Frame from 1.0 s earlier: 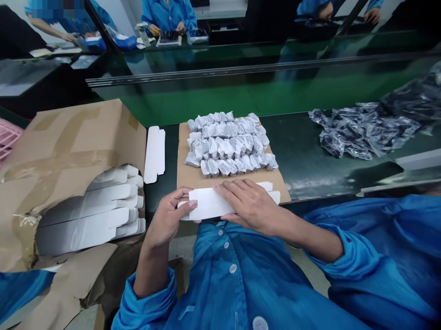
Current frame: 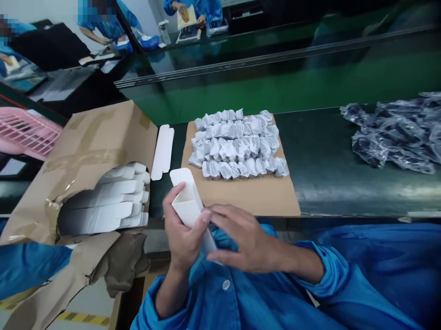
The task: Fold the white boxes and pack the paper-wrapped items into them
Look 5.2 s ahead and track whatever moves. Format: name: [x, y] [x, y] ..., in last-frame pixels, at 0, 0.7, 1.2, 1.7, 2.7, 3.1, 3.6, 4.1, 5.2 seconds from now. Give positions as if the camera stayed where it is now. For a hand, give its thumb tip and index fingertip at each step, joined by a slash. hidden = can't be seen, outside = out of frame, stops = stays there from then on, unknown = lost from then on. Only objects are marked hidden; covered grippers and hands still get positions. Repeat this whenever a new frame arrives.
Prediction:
white cardboard box: [194, 216] [279, 161] [239, 184] [215, 188] [227, 180] [228, 179] [226, 185] [221, 187] hidden
paper-wrapped item: [281, 167] [281, 167] [281, 167] [281, 167] [281, 167] [292, 169] [289, 187] [248, 195] hidden
left hand: [211, 209]/[183, 186] [252, 207]/[252, 193] [234, 217]/[229, 199] [219, 218]/[213, 185] [222, 214]/[225, 194] [230, 205]/[231, 183] [228, 202]/[245, 204] [229, 207]/[241, 208] [185, 168]/[173, 150]
right hand: [209, 247]/[206, 204] [260, 174]/[255, 176] [231, 198]/[228, 191] [219, 214]/[211, 201] [235, 202]/[233, 195] [293, 172]/[289, 161] [287, 188]/[297, 179] [259, 207]/[248, 194] unknown

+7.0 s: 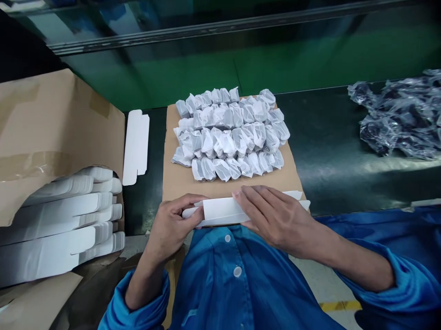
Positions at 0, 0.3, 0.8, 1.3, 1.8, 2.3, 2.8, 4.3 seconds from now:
white cardboard box: [241, 209] [241, 215] [240, 202] [228, 223] [236, 224] [240, 227] [242, 214] [218, 203]
left hand: [205, 208]/[211, 203] [206, 212]/[212, 206] [191, 208]/[189, 192] [230, 211]/[191, 174] [236, 228]/[205, 187] [242, 233]/[233, 207] [240, 220]/[218, 183] [215, 216]/[215, 195]
right hand: [248, 216]/[236, 194] [249, 224]/[239, 199] [257, 208]/[253, 189] [223, 225]/[226, 170] [230, 231]/[223, 198] [266, 171]/[246, 172] [234, 204]/[228, 190] [244, 186]/[239, 170]

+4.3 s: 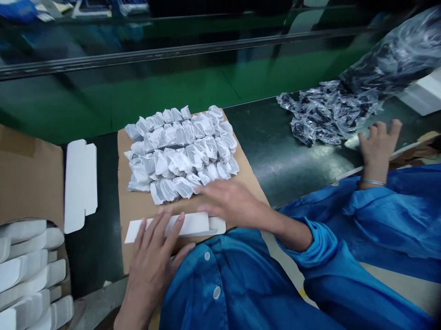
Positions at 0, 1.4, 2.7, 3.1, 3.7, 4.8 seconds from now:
white cardboard box: [174, 226] [178, 230] hidden [270, 172] [296, 175] hidden
white cardboard box: [80, 184] [80, 184] [80, 184] [74, 175] [172, 228] [214, 223]
paper-wrapped item: [233, 166] [246, 194] hidden hidden hidden hidden
left hand: [184, 237]/[176, 217] [198, 230]/[212, 228] [112, 204]/[78, 187] [82, 198]/[88, 194] [164, 291]/[89, 273] [177, 233]/[177, 229]
right hand: [205, 200]/[199, 185] [247, 204]/[241, 188] unknown

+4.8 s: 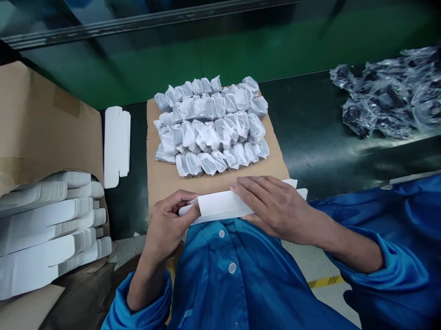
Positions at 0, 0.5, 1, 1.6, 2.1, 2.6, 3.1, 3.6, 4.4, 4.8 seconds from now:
white cardboard box: [238, 203] [191, 206] [202, 212] [209, 216] [207, 219] [174, 204] [173, 209] [171, 212] [199, 211] [315, 157]
paper-wrapped item: [257, 128] [257, 128] [257, 128] [257, 128] [257, 128] [258, 126] [263, 185] [217, 200] hidden hidden
left hand: [199, 205]/[199, 202] [213, 217]/[155, 189] [216, 216]/[206, 197] [221, 215]/[209, 197] [220, 221]/[203, 187] [147, 195]/[133, 186] [205, 208]/[210, 189] [201, 212]/[216, 213] [212, 212]/[221, 204] [126, 164]/[124, 158]
right hand: [245, 211]/[232, 190] [221, 223]/[215, 195] [231, 180]/[217, 183] [217, 211]/[213, 197] [217, 221]/[206, 218] [259, 133]/[260, 115] [269, 191]/[262, 176] [227, 205]/[217, 192] [226, 197]/[221, 177] unknown

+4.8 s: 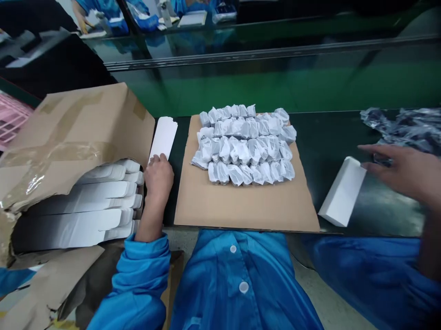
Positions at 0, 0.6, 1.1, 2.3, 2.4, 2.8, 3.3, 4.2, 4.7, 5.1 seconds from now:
white cardboard box: [163, 142] [244, 170] [250, 213] [256, 219] [256, 208] [218, 212] [229, 221] [238, 217] [239, 217] [240, 221]
left hand: [167, 162]/[166, 157] [229, 222]/[231, 204] [219, 202]/[218, 198] [216, 209]/[220, 208] [211, 206]/[213, 198] [237, 212]/[200, 185] [238, 223]/[228, 204] [242, 222]/[227, 183] [240, 223]/[233, 185] [243, 226]/[236, 189]

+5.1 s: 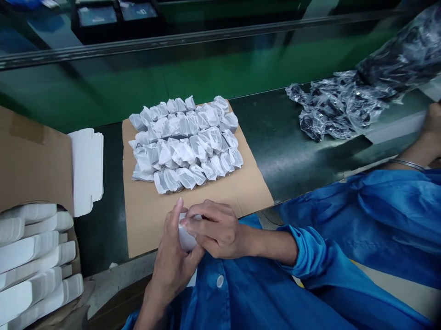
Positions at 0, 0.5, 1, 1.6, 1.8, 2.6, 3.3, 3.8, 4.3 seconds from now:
white cardboard box: [188, 234] [152, 230] [162, 227] [162, 226] [160, 230] [158, 232] [158, 232] [168, 230] [289, 153]
paper-wrapped item: [236, 157] [236, 159] [242, 160] [251, 185] [251, 175] [203, 211] [204, 217] hidden hidden
left hand: [201, 231]/[178, 199] [119, 221]/[105, 215] [173, 243]/[187, 220] [186, 224]/[205, 209] [185, 225]/[203, 221] [185, 228]/[205, 224] [188, 231]/[200, 224] [197, 229]/[203, 217] [97, 184]/[97, 179]
right hand: [192, 229]/[182, 227] [238, 165]/[227, 151] [252, 168]/[238, 159] [248, 180]/[243, 177] [253, 170]/[252, 164] [209, 219]/[199, 210] [204, 224]/[197, 213] [196, 217]/[188, 204] [285, 118]/[289, 107]

